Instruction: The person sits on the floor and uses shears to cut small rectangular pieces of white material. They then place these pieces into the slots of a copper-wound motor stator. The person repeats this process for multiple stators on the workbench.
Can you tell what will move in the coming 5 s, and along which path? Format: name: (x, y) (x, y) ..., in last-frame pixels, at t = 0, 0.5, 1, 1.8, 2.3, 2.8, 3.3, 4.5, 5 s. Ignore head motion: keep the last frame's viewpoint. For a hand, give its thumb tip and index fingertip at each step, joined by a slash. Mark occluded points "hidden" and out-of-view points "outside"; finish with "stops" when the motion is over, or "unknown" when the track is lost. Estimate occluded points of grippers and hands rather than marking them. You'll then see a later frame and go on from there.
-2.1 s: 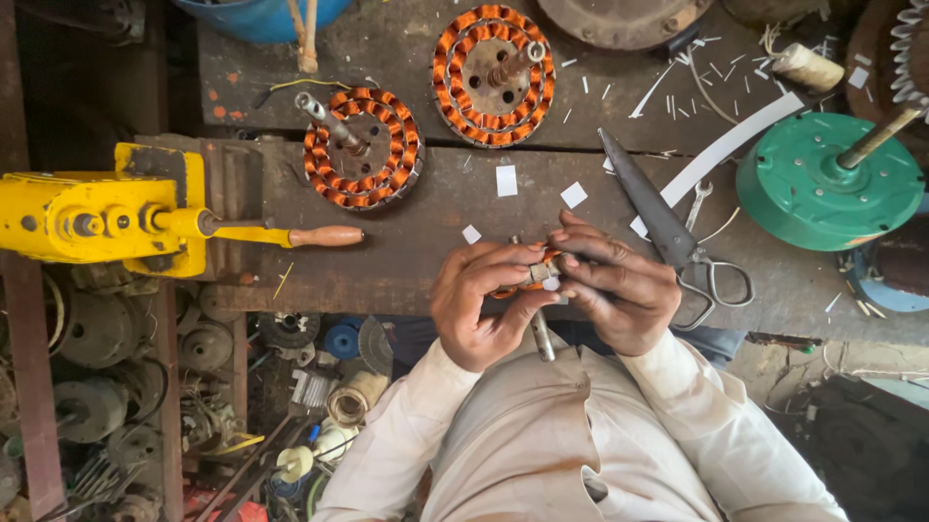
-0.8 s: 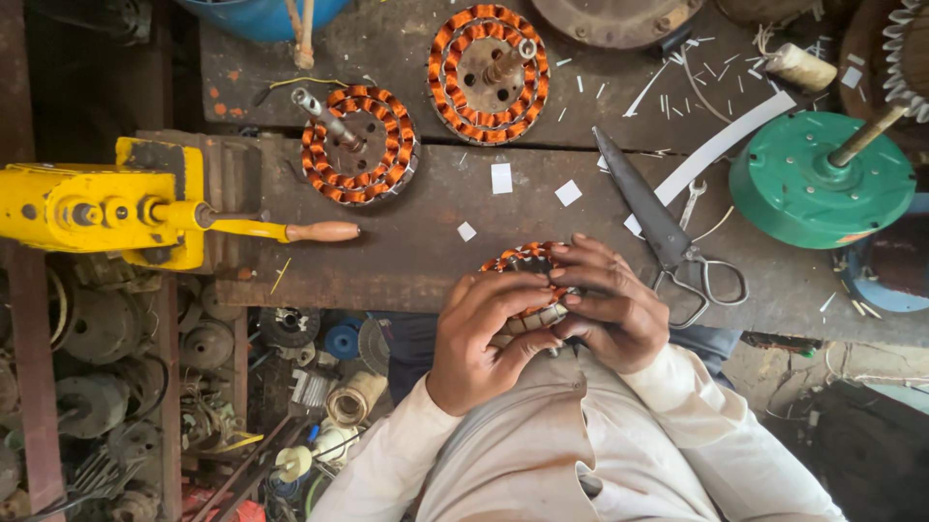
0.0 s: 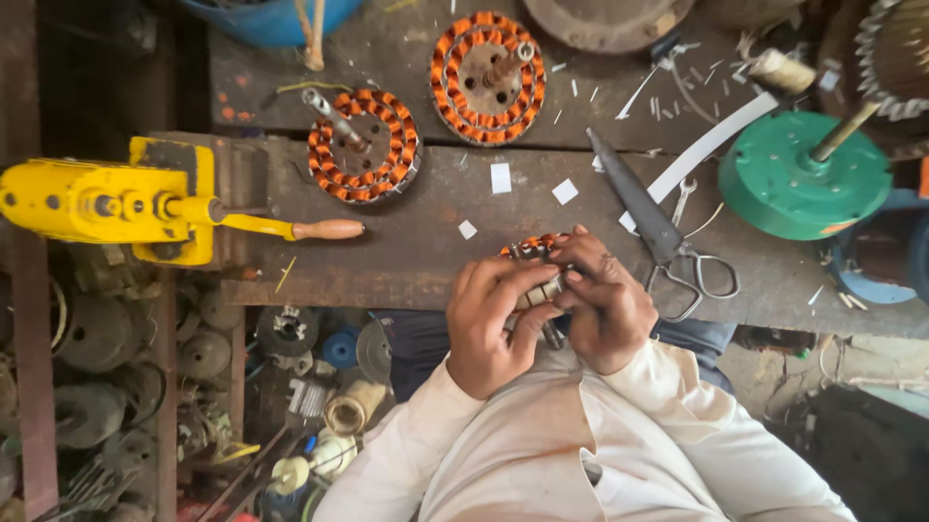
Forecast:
copper-wound motor stator with shaft: (534, 276) (550, 249) (545, 240) (533, 232) (533, 232) (540, 224) (546, 230) (505, 184) (506, 197)
left hand: (555, 301)/(547, 269) (560, 277)/(556, 234) (555, 274)/(557, 220) (541, 256)/(533, 249) (536, 249)/(525, 248) (545, 244)/(530, 243) (550, 247)/(536, 252) (505, 166)/(482, 149) (515, 180)/(488, 167)
right hand: (559, 275)/(582, 279) (579, 268)/(599, 236) (574, 269)/(572, 224) (551, 265)/(562, 219) (548, 263)/(556, 218) (563, 255)/(573, 236) (575, 251)/(576, 238) (687, 275)/(701, 243) (690, 269)/(706, 246)

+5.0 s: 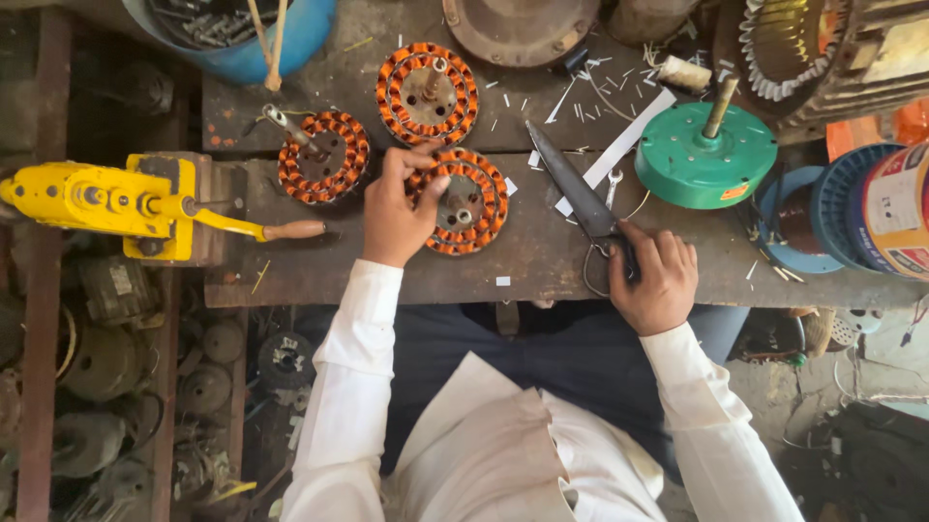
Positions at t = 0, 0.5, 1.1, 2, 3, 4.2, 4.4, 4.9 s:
large metal shears: (592, 212) (597, 227) (587, 243) (662, 269) (597, 285) (596, 285) (597, 286) (598, 276)
long white insulation strip: (614, 151) (614, 151) (614, 151) (616, 153) (623, 193) (595, 163) stops
left hand: (445, 174)/(421, 165) (439, 185)/(421, 164) (535, 295)/(539, 276) (567, 200)/(548, 207) (567, 215)/(566, 196) (563, 213)/(561, 196) (562, 215)/(560, 197) (562, 223)/(556, 211)
right hand: (616, 246)/(623, 222) (615, 259)/(623, 237) (604, 283)/(620, 248) (693, 336)/(632, 274) (571, 351)/(571, 291) (573, 353)/(569, 293) (573, 353)/(570, 294) (571, 332)/(585, 284)

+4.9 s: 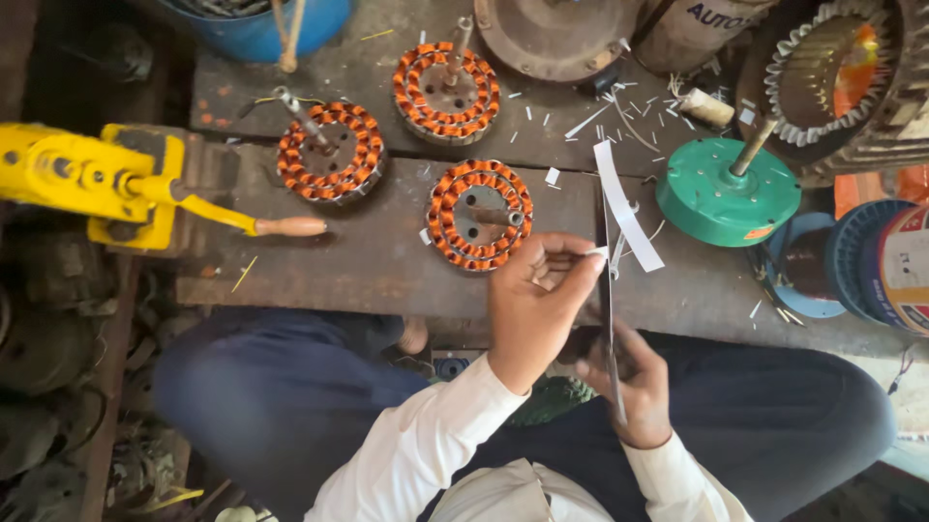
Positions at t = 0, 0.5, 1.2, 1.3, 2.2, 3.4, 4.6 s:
copper-wound motor stator with shaft: (479, 215) (479, 215) (479, 215) (479, 215) (479, 215) (479, 215) (492, 228)
large metal shears: (608, 312) (609, 242) (619, 236) stops
small white insulation piece: (597, 252) (547, 362) (543, 402) (546, 397) (537, 299) (531, 302) (582, 239)
left hand: (594, 261)/(588, 248) (548, 369)/(552, 354) (532, 409)/(535, 394) (535, 403)/(538, 388) (526, 295)/(520, 292) (520, 297)/(521, 294) (473, 218)/(459, 180)
right hand: (581, 369)/(596, 319) (610, 291)/(638, 263) (548, 412)/(554, 394) (553, 411)/(561, 396) (544, 302)/(551, 289) (541, 315)/(544, 296) (584, 243)/(597, 234)

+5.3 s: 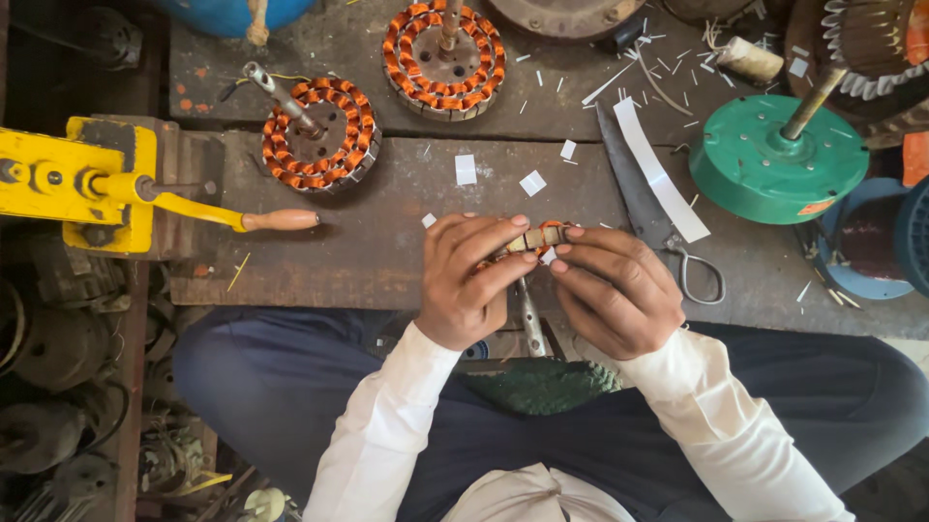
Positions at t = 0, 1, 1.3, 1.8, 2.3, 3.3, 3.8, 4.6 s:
copper-wound motor stator with shaft: (525, 244) (530, 256) (532, 258) (532, 258) (532, 259) (532, 263) (531, 254) (524, 272)
small white insulation piece: (549, 255) (560, 270) (560, 273) (560, 272) (561, 272) (558, 269) (552, 266) (543, 276)
left hand: (511, 257)/(528, 253) (520, 274)/(538, 266) (524, 276)/(539, 269) (523, 275)/(539, 269) (527, 277)/(541, 271) (532, 280)/(540, 273) (541, 280)/(527, 271) (540, 276)/(497, 268)
right hand: (557, 270)/(561, 258) (569, 277)/(576, 273) (566, 278)/(573, 281) (564, 280)/(574, 283) (564, 279)/(573, 279) (576, 285)/(565, 269) (548, 293)/(557, 232) (548, 282)/(561, 257)

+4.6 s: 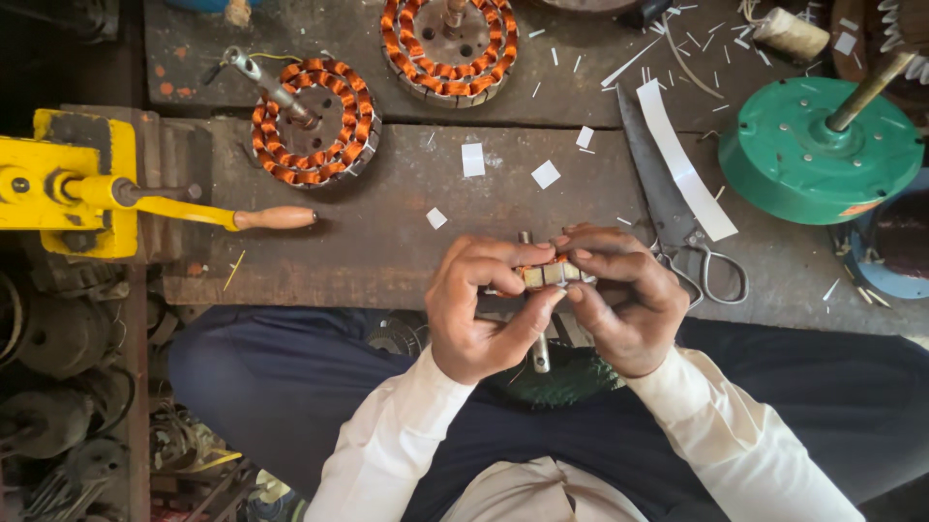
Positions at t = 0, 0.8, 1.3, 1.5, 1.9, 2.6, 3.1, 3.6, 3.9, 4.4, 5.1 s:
copper-wound motor stator with shaft: (540, 274) (540, 300) (541, 306) (544, 301) (551, 269) (556, 270) (552, 256) (552, 234) (537, 201) (528, 191) (528, 173)
large metal shears: (669, 212) (669, 212) (669, 212) (669, 212) (669, 212) (669, 212) (669, 212) (669, 212) (669, 212) (688, 228) (876, 284)
long white insulation strip: (678, 164) (678, 164) (678, 164) (678, 164) (678, 164) (678, 164) (678, 164) (678, 164) (678, 164) (678, 164) (703, 147)
left hand: (561, 288)/(515, 281) (562, 360)/(551, 289) (559, 367)/(558, 309) (570, 340)/(544, 277) (562, 306)/(543, 247) (568, 306)/(561, 242) (559, 282)/(546, 272) (524, 260)/(546, 256) (499, 186)/(495, 171) (492, 153)/(489, 141) (759, 253)/(762, 210)
right hand: (568, 290)/(583, 262) (565, 346)/(583, 286) (563, 353)/(579, 300) (578, 332)/(586, 275) (571, 293)/(612, 267) (585, 277)/(586, 292) (579, 268)/(587, 281) (576, 253)/(583, 257) (633, 251)/(636, 216) (693, 291)/(727, 219) (879, 392)/(836, 277)

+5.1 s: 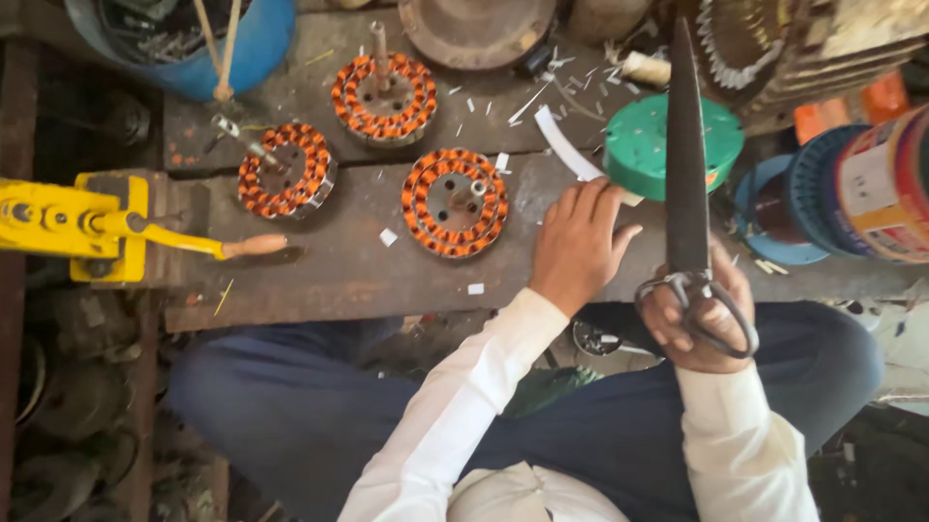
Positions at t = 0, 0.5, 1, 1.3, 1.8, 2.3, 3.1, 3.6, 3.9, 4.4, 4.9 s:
large metal shears: (688, 225) (659, 233) (568, 312) (556, 304) (555, 295) stops
long white insulation strip: (572, 157) (545, 179) (544, 140) (591, 190) (580, 183) (534, 192) stops
left hand: (634, 231)/(620, 194) (572, 201)/(564, 166) (496, 209)/(499, 190) (514, 224)/(512, 206) (510, 229)/(509, 215) (504, 228)/(499, 204) (504, 231)/(501, 216) (499, 227)/(498, 200) (500, 227)/(497, 208) stops
right hand: (710, 308)/(674, 231) (683, 307)/(624, 244) (582, 391)/(553, 322) (558, 384)/(544, 320) (549, 371)/(542, 314) (547, 373)/(537, 313) stops

